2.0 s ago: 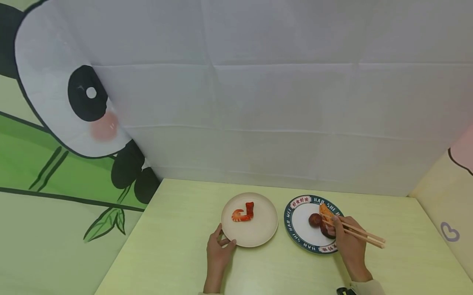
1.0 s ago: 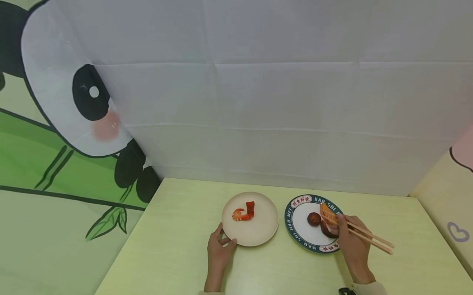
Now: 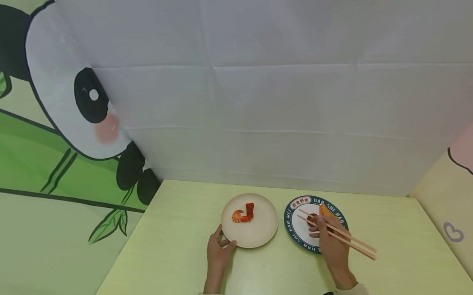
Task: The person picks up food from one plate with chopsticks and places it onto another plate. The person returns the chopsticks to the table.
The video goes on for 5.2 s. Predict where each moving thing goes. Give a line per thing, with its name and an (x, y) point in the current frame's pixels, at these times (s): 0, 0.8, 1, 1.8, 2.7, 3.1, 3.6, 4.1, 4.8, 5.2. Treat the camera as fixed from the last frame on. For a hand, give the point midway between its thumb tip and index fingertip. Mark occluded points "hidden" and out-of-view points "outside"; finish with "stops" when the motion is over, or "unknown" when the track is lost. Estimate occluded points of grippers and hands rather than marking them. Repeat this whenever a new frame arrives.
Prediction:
pair of wooden chopsticks: (338, 234) (324, 233) (323, 232) (310, 231) (300, 230) (296, 228) (290, 225) (285, 222) (282, 219) (280, 217)
right hand: (308, 215) (296, 215) (294, 215) (283, 216) (275, 216) (272, 216) (266, 213) (261, 210) stops

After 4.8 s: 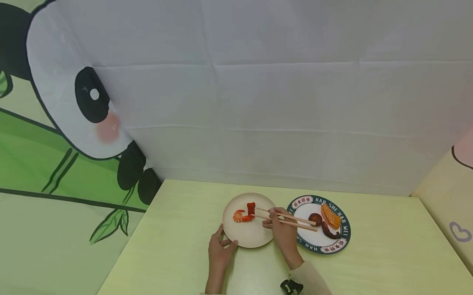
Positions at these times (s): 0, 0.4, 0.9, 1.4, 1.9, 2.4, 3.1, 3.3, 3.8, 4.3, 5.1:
pair of wooden chopsticks: (285, 220) (284, 218) (282, 217) (279, 215) (279, 216) (281, 216) (293, 218) (295, 219) (298, 220) (303, 222) (313, 224)
red piece of braised pork: (251, 209) (251, 209) (251, 209) (251, 209) (250, 209) (250, 212) (255, 213) (257, 213) (259, 215) (262, 214) (270, 213)
right hand: (262, 209) (261, 208) (260, 208) (258, 207) (260, 207) (261, 208) (271, 207) (273, 207) (277, 209) (281, 210) (292, 212)

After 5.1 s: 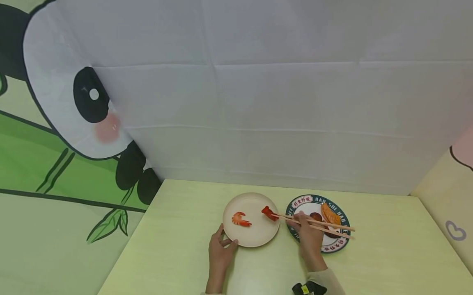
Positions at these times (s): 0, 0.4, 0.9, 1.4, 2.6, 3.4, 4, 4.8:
pair of wooden chopsticks: (313, 224) (320, 225) (329, 227) (340, 230) (355, 241) (360, 245) (364, 248) (371, 254)
red piece of braised pork: (270, 213) (275, 213) (282, 212) (291, 212) (303, 218) (307, 220) (310, 223) (314, 229)
right hand: (291, 211) (298, 211) (307, 211) (315, 213) (331, 222) (335, 225) (339, 228) (342, 232)

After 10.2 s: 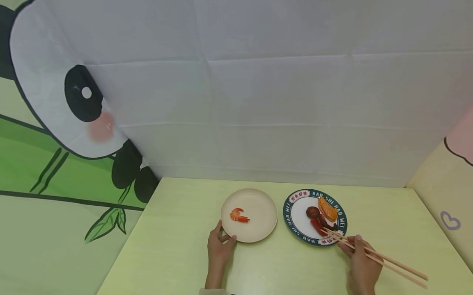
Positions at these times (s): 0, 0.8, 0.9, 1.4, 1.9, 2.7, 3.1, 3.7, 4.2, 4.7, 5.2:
pair of wooden chopsticks: (375, 256) (374, 255) (372, 255) (365, 250) (359, 246) (343, 240) (338, 238) (329, 235) (323, 233) (317, 232) (313, 231)
right hand: (346, 234) (346, 232) (344, 231) (338, 227) (331, 223) (316, 221) (312, 218) (303, 217) (298, 215) (293, 215) (288, 215)

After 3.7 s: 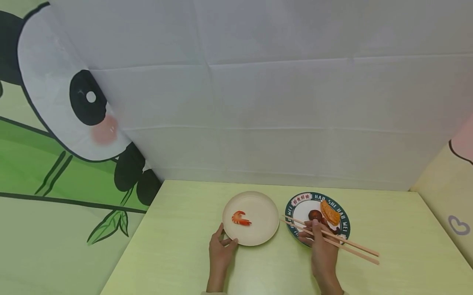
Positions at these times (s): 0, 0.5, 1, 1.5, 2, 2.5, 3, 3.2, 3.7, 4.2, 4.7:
pair of wooden chopsticks: (331, 238) (325, 236) (319, 235) (314, 234) (311, 233) (307, 233) (303, 233) (300, 233) (297, 233) (292, 233) (285, 232)
right hand: (305, 220) (300, 218) (294, 218) (290, 218) (287, 219) (282, 218) (278, 220) (276, 220) (272, 221) (268, 221) (261, 220)

